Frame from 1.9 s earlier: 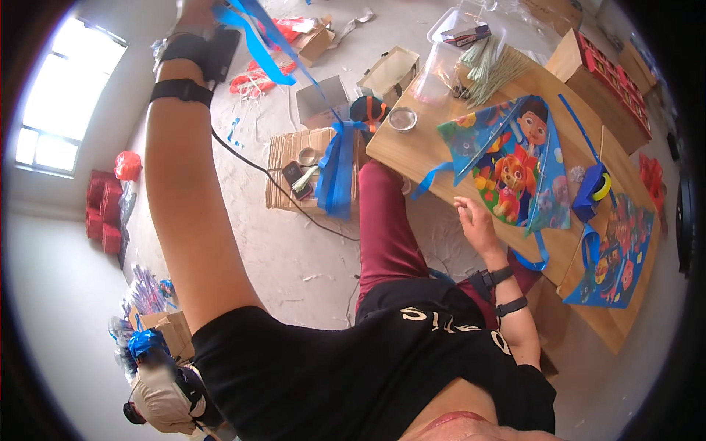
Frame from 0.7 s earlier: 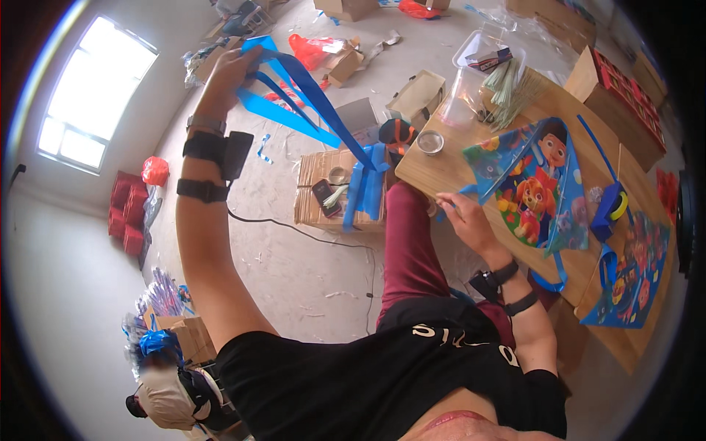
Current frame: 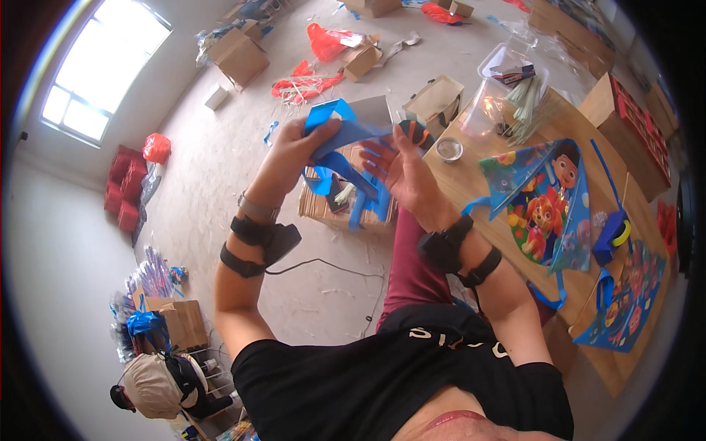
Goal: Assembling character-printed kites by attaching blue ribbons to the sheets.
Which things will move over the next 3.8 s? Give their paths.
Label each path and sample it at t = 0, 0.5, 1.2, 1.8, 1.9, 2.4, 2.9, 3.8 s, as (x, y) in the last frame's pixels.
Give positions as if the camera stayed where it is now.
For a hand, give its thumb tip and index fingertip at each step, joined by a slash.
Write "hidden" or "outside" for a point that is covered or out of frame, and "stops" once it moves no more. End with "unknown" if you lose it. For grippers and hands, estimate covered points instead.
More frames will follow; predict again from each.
long blue ribbon: (344, 130) (353, 162) (358, 168) (325, 179) (307, 183) (304, 212) (269, 245) (275, 301)
long blue ribbon: hidden hidden hidden (391, 133) (395, 115) (432, 80) (408, 106) (387, 163)
left hand: (336, 124)/(337, 131) (331, 186)/(331, 190) (341, 185)/(341, 197) (266, 190)/(276, 188) (254, 207)/(261, 203) (247, 229)/(253, 222) (208, 285)/(210, 280) (237, 312)/(244, 311)
right hand: (398, 128)/(369, 138) (384, 132)/(372, 126) (370, 149)/(370, 139) (396, 111)/(389, 107) (396, 90)/(389, 85) (448, 43)/(438, 37) (406, 74)/(404, 68) (367, 189)/(371, 188)

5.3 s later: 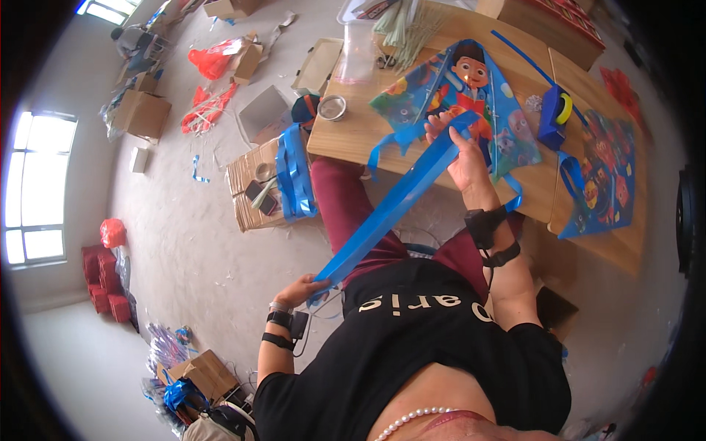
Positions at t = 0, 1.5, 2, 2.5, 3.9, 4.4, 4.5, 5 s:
long blue ribbon: (395, 204) (384, 190) (381, 188) (416, 172) (420, 178) stops
left hand: (327, 282)/(331, 290) (291, 246)/(295, 248) (324, 207)/(321, 188) (408, 176)/(402, 170) (412, 195)/(411, 196) (412, 202)/(410, 205) stops
right hand: (451, 126)/(441, 115) (459, 127)/(453, 118) (452, 130)/(444, 119) (455, 134)/(442, 123) (439, 142)/(430, 129) (438, 139)/(423, 133) stops

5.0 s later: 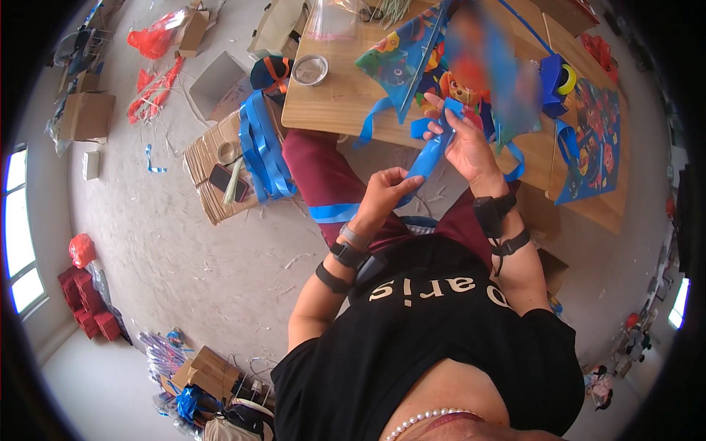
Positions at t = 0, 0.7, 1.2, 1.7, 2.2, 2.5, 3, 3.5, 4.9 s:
long blue ribbon: (428, 159) (430, 156) (430, 156) (416, 164) (381, 181) (376, 178) (378, 174) (369, 179) (363, 178)
long blue ribbon: hidden hidden hidden (390, 167) (219, 236) (175, 197) (144, 167) (192, 164) (200, 180)
left hand: (420, 180)/(416, 186) (420, 181)/(415, 186) (418, 181)/(414, 187) (390, 175)/(398, 180) (167, 226)/(175, 231) (110, 195)/(117, 190) (95, 155)/(90, 152) (196, 144)/(192, 143) (295, 184)/(283, 194)
right hand: (452, 108)/(429, 99) (451, 107)/(427, 98) (452, 107)/(427, 100) (457, 101)/(426, 99) (431, 106)/(405, 106) (438, 98)/(415, 98) (453, 92)/(430, 89) (431, 101)/(410, 100) (411, 113)/(390, 116)

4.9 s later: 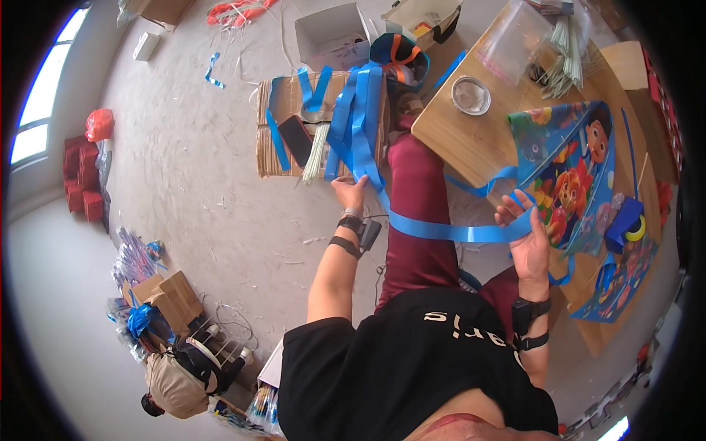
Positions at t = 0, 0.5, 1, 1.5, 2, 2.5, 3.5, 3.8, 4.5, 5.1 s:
long blue ribbon: (336, 132) (336, 132) (336, 132) (335, 143) (337, 134) (307, 105) (278, 128) (277, 64) (272, 18) (174, 131)
left hand: (364, 176)/(345, 179) (358, 200)/(348, 197) (332, 176)/(306, 177) (333, 182)/(328, 182) (330, 184)/(329, 183) (274, 126)/(273, 126) (233, 162)/(234, 168) (215, 56)/(229, 59) outside (83, 222)/(88, 200)

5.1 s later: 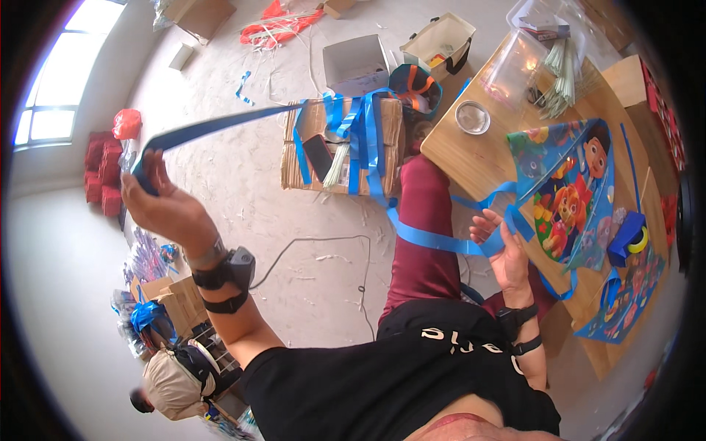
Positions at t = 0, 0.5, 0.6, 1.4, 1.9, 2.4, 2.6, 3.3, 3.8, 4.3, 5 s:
long blue ribbon: (463, 247) (458, 245) (454, 244) (454, 235) (465, 230) (462, 234) (465, 237) (465, 233) (468, 223) (464, 199) (490, 208)
long blue ribbon: (221, 123) (303, 221) (321, 238) hidden hidden hidden hidden hidden hidden hidden hidden
left hand: (127, 179)/(134, 164) (273, 287)/(277, 289) (303, 287)/(306, 292) (382, 128)/(374, 121) (345, 125)/(337, 122) (333, 126)/(329, 129) (330, 135)/(326, 139) (380, 120)/(371, 108) (394, 132)/(378, 112) (365, 90)/(363, 92) unknown
right hand: (507, 221)/(486, 212) (492, 216)/(471, 208) (484, 214)/(463, 208) (474, 206)/(454, 204) (477, 208)/(457, 206) (476, 209)/(454, 207) (479, 213)/(457, 210) (478, 207)/(458, 205) (468, 202)/(451, 194) (467, 188)/(457, 175) (460, 215)/(454, 202)

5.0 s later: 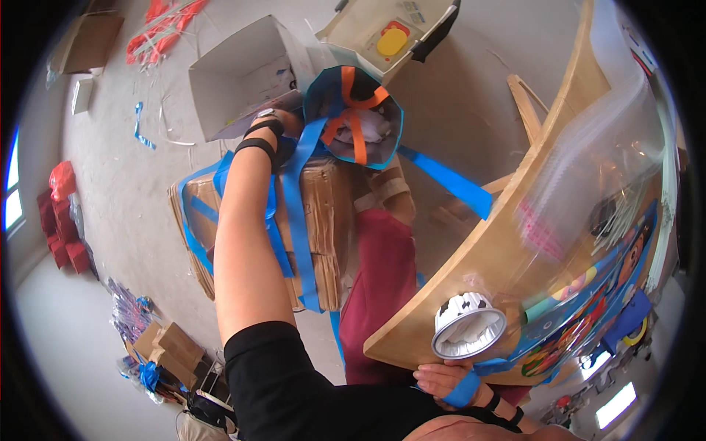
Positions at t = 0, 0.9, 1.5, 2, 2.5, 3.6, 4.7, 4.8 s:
long blue ribbon: (463, 388) (466, 392) (467, 396) (469, 399) (462, 392) (432, 390) stops
bunch of blue ribbons: (276, 193) (276, 193) hidden hidden (267, 145) (169, 320) (301, 229) (293, 232)
open white cardboard box: (245, 79) hidden hidden hidden (239, 73) (212, 119) stops
right hand: (423, 390)/(417, 384) (426, 394)/(413, 383) (425, 399)/(411, 386) (419, 410)/(407, 399) (422, 390)/(412, 385) (435, 361)/(423, 350) stops

